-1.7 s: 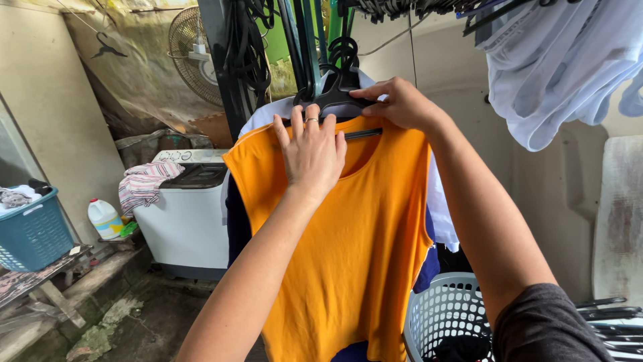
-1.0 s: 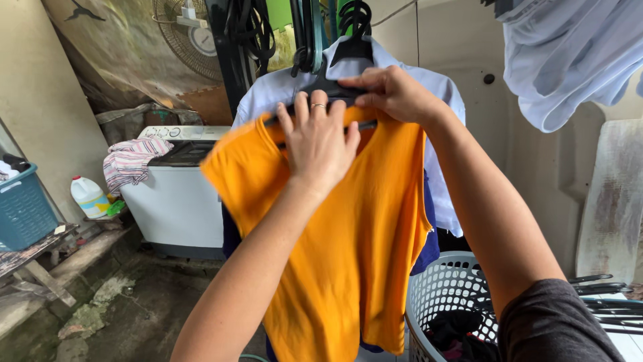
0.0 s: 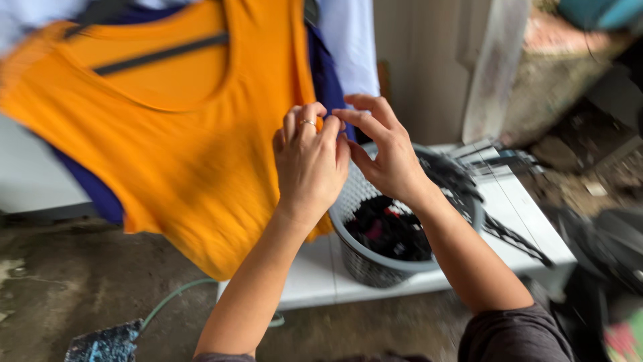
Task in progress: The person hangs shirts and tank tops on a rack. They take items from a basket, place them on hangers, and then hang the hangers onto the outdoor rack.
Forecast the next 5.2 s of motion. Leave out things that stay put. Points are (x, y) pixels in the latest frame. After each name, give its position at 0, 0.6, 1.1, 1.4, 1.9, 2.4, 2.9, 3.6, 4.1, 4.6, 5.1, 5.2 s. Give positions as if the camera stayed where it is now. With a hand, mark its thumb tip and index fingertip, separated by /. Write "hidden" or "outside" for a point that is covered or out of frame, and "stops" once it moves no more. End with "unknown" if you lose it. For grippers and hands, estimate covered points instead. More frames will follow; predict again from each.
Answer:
pink and black striped top: hidden hidden (386, 214) (407, 209) (445, 154) (472, 142) (540, 260) outside outside outside outside outside
left hand: (342, 137)/(336, 126) (382, 208)/(380, 205) (375, 209)/(371, 207) (381, 210)/(371, 207) (403, 204)/(389, 186) (396, 150)/(390, 132) (400, 262)/(361, 223) outside outside outside outside outside
right hand: (349, 145)/(338, 112) (397, 208)/(389, 206) (383, 221)/(383, 214) (381, 213)/(377, 211) (412, 139)/(406, 143) (417, 187)/(405, 163) (439, 209)/(416, 177) (334, 305)/(332, 280) (347, 317)/(332, 315) outside (308, 326)/(303, 318) (325, 302)/(306, 298)

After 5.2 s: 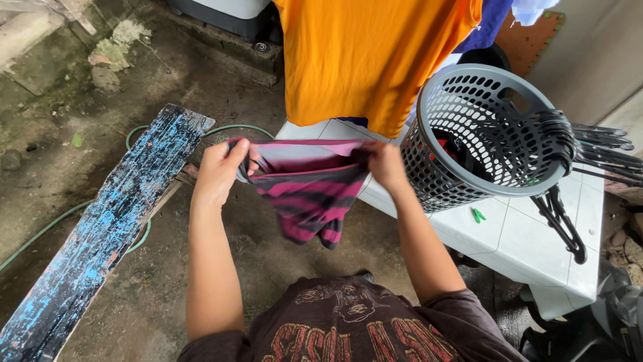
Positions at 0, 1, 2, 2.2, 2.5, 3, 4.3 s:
pink and black striped top: (309, 191) (414, 188) (546, 222) (535, 220) (485, 204) (415, 191) (314, 192)
black plastic hanger: hidden hidden (585, 202) (616, 205) (602, 206) (454, 158) (305, 156)
left hand: (246, 142)/(254, 153) (431, 191)/(440, 172) (555, 214)/(553, 213) (542, 206)/(537, 208) (496, 179)/(495, 176) (425, 168)/(417, 144) (258, 175)/(245, 166)
right hand: (375, 155)/(362, 144) (450, 183)/(444, 173) (596, 213)/(597, 204) outside outside (474, 184)/(481, 181) (392, 143)/(373, 126)

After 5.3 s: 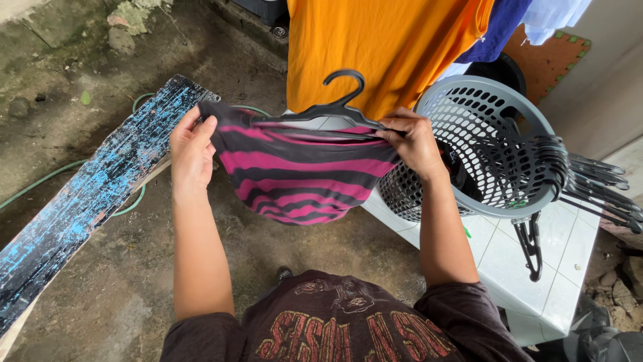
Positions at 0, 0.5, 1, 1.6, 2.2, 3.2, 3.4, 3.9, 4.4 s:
pink and black striped top: (301, 171) (289, 169) (280, 177) (274, 173) (288, 190) stops
black plastic hanger: (330, 111) (343, 133) (404, 142) (391, 175) (373, 194) (285, 149) (287, 147) (267, 142) (288, 140)
left hand: (216, 121)/(213, 110) (220, 129)/(189, 88) (269, 135)/(244, 96) (268, 139)/(255, 100) (288, 131)/(300, 125) (221, 167)/(227, 166) (201, 176)/(210, 153) (224, 170)/(224, 146) (233, 152)/(231, 146)
right hand: (378, 135)/(379, 124) (372, 166)/(373, 162) (346, 168)/(346, 164) (335, 168)/(333, 165) (304, 156)/(295, 154) (335, 132)/(325, 120) (340, 137)/(329, 127) (331, 150)/(319, 139) (350, 143)/(357, 138)

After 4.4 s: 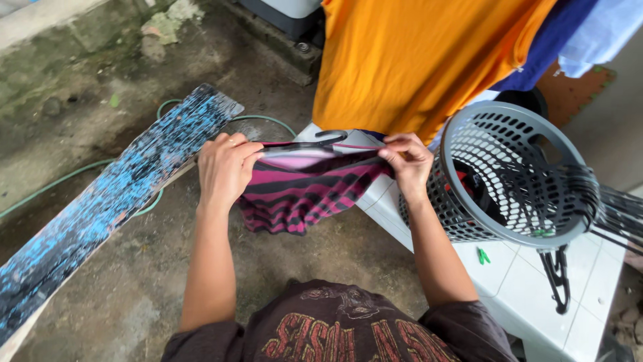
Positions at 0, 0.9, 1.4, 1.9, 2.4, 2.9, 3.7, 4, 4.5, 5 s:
pink and black striped top: (306, 191) (411, 95) (427, 42) (421, 62) (412, 27) stops
black plastic hanger: (316, 147) outside outside outside outside hidden hidden hidden hidden hidden
red sleeveless top: (462, 178) (462, 178) (462, 178) (462, 178) (462, 178) (462, 178) (462, 178) (469, 159) (574, 110) outside
left hand: (263, 154)/(262, 148) outside outside outside outside (463, 112)/(476, 98) (487, 156)/(497, 152) (497, 156)/(499, 149) (508, 157)/(511, 116) (484, 128)/(485, 121)
right hand: (375, 153)/(382, 148) outside outside outside outside (450, 133)/(454, 118) (470, 172)/(465, 164) (455, 189)/(453, 185) (517, 145)/(507, 143) (566, 141)/(566, 105)

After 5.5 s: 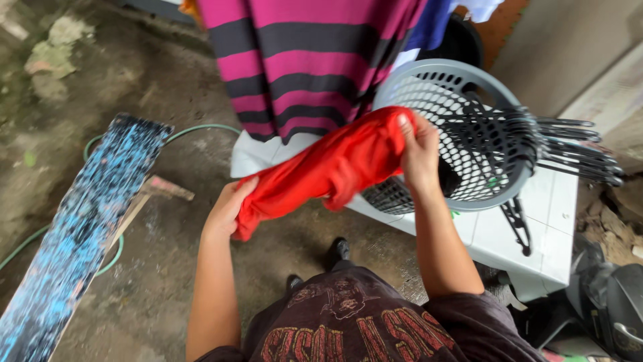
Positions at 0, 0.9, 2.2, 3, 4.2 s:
red sleeveless top: (327, 169) (246, 242) (247, 252) (351, 207) (636, 185)
left hand: (250, 176)/(264, 175) (210, 190)/(213, 185) (191, 200)/(201, 179) (342, 203)/(344, 176) (532, 186)/(531, 178)
right hand: (393, 122)/(386, 126) (340, 158)/(335, 143) (326, 169)/(324, 162) (385, 206)/(374, 190) (521, 145)/(533, 133)

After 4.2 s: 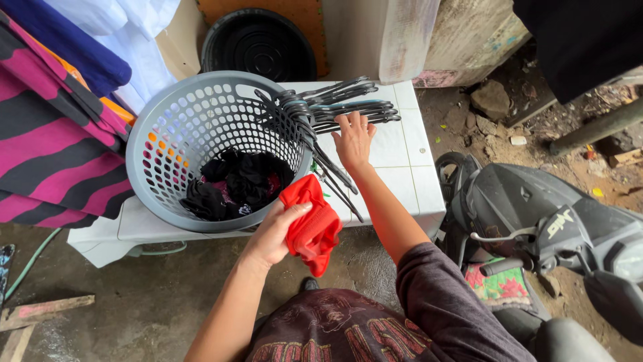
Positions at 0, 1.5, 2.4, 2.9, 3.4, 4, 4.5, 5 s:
red sleeveless top: (313, 223) (261, 267) (100, 330) (104, 355) (79, 360) outside outside outside
black plastic hanger: hidden (424, 207) (207, 254) (89, 330) (25, 350) outside hidden hidden
left hand: (307, 205)/(315, 189) (247, 245)/(255, 230) (106, 338)/(94, 334) outside outside outside unknown
right hand: (332, 135)/(335, 120) (442, 212)/(449, 206) (166, 301)/(169, 291) (202, 291)/(178, 277) (129, 329)/(98, 313) (49, 341)/outside outside unknown

